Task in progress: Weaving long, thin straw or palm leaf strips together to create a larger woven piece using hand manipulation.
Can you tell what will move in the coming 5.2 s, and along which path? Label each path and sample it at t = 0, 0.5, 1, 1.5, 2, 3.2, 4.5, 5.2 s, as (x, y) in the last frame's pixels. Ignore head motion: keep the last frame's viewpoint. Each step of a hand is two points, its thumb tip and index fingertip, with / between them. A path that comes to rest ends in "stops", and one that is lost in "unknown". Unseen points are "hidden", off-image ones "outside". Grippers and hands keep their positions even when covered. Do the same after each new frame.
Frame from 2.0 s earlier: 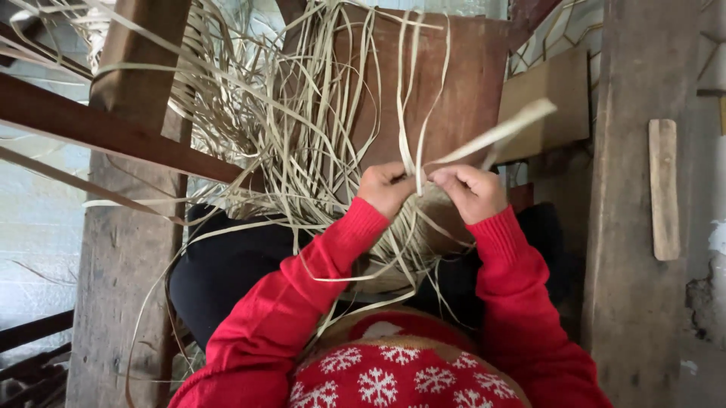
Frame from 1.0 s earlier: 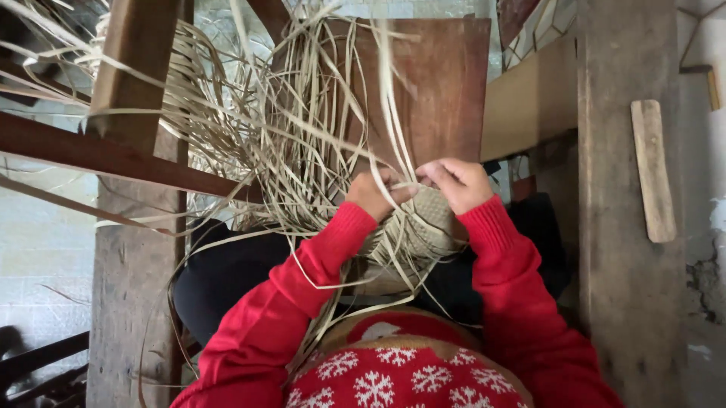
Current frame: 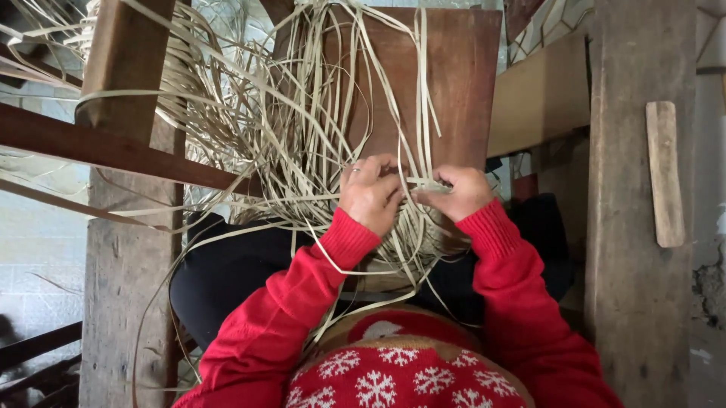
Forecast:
left hand: (403, 192)/(399, 189) (397, 194)/(394, 195) (396, 193)/(393, 195) (418, 195)/(409, 171) (423, 195)/(420, 192) (414, 190)/(417, 185) (419, 181)/(411, 176) (400, 165)/(392, 177)
right hand: (413, 203)/(432, 189) (421, 195)/(431, 189) (409, 201)/(426, 191) (426, 198)/(432, 185) (420, 185)/(423, 177) (423, 192)/(415, 193) (424, 188)/(425, 192) unknown

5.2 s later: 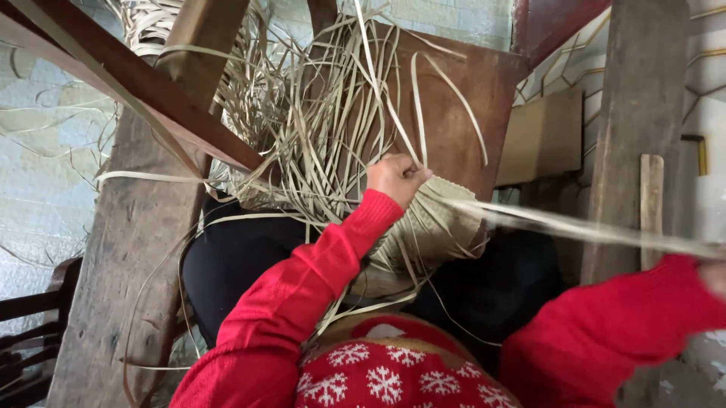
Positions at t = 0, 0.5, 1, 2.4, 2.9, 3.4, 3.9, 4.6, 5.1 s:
woven palm leaf piece with loose strips: (429, 223) (432, 225) (446, 227) (438, 229) (444, 231) (444, 230) (440, 228) stops
left hand: (426, 173)/(417, 183) (444, 182)/(429, 187) (435, 150)/(427, 147) (415, 200)/(410, 199) (443, 186)/(439, 174) (463, 175)/(455, 175) (440, 181)/(440, 177) (441, 173)/(432, 183) (448, 166)/(457, 166)

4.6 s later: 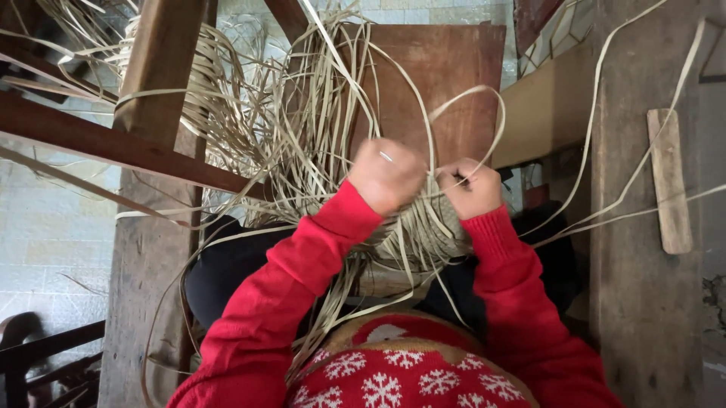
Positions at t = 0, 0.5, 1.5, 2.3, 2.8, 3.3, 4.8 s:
woven palm leaf piece with loose strips: (423, 227) (424, 227) (423, 219) (417, 220) (412, 225) (414, 226) (423, 211)
left hand: (417, 168)/(412, 178) (419, 161)/(427, 159) (431, 177)/(434, 168) (432, 182)/(430, 175) (426, 181)/(423, 181) (424, 182)/(425, 179) (412, 174)/(410, 171)
right hand: (440, 173)/(439, 174) (443, 165)/(444, 168) (442, 184)/(440, 161) (438, 194)/(447, 149) (437, 184)/(430, 186) (436, 177)/(431, 179) (454, 94)/(448, 85)

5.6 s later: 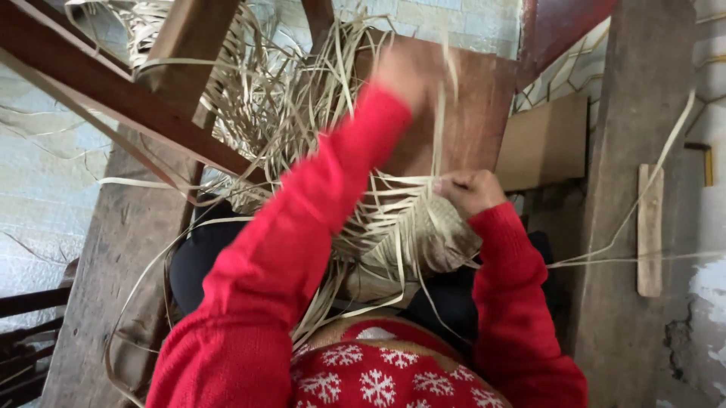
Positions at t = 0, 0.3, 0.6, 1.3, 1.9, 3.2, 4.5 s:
woven palm leaf piece with loose strips: (422, 223) (424, 226) (421, 231) (412, 233) (418, 231) (412, 242) (421, 237)
left hand: (446, 109)/(439, 95) (408, 23)/(379, 11) (429, 187)/(424, 181) (423, 138)/(426, 132) (399, 208)/(403, 205) (416, 212)/(417, 212) (411, 208)/(413, 210)
right hand: (433, 188)/(435, 184) (441, 199)/(445, 186) (436, 194)/(437, 185) (422, 228)/(428, 216) (439, 209)/(438, 193) (422, 227)/(421, 221) (414, 192)/(413, 197)

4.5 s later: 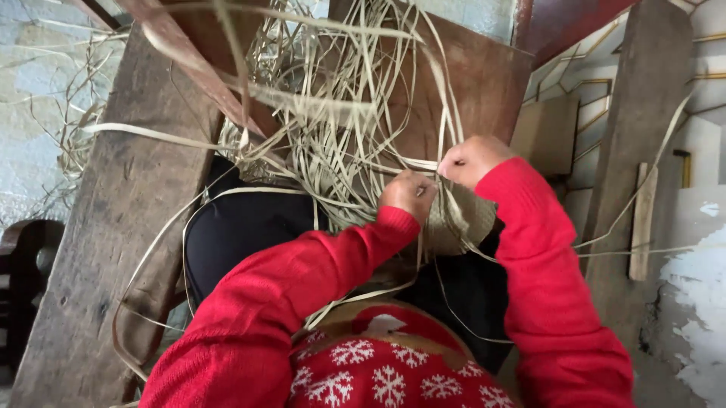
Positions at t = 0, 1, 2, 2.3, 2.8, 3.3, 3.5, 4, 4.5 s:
woven palm leaf piece with loose strips: (445, 215) (428, 211) (429, 209) (444, 209) (438, 209) stops
left hand: (433, 187)/(433, 189) (442, 145)/(426, 152) outside (433, 172)/(432, 174) (430, 181)/(428, 179) (442, 187)/(439, 184) (442, 185)/(444, 179) (440, 181)/(436, 176) (447, 184)/(446, 182)
right hand: (447, 170)/(443, 174) (436, 180)/(434, 170) (447, 176)/(441, 172) (467, 169)/(471, 152) (464, 171)/(474, 158) (445, 165)/(451, 162) (454, 170)/(457, 169) (451, 197)/(453, 198) (445, 201)/(460, 201)

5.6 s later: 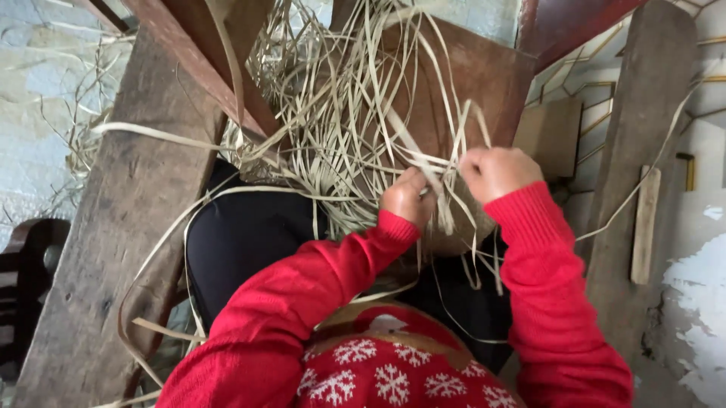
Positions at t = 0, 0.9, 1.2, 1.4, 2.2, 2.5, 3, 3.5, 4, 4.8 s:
woven palm leaf piece with loose strips: (445, 213) (443, 210) (430, 214) (423, 209) (435, 208) (433, 210) (438, 209) (447, 213) (442, 215) (454, 204)
left hand: (436, 188)/(436, 187) (424, 180)/(420, 181) (429, 149)/(409, 151) (378, 103)/(386, 110) (433, 166)/(439, 162) (437, 179)/(438, 175) (438, 179)/(436, 179) (451, 180)/(450, 176) (444, 183)/(452, 174) (431, 180)/(442, 172)
right hand: (462, 164)/(469, 175) (437, 178)/(433, 171) (436, 178)/(434, 170) (435, 178)/(436, 175) (457, 188)/(453, 175) (461, 184)/(449, 180) (463, 171)/(447, 161) (451, 152)/(459, 156) (461, 189)/(456, 186) (454, 195)/(454, 174)

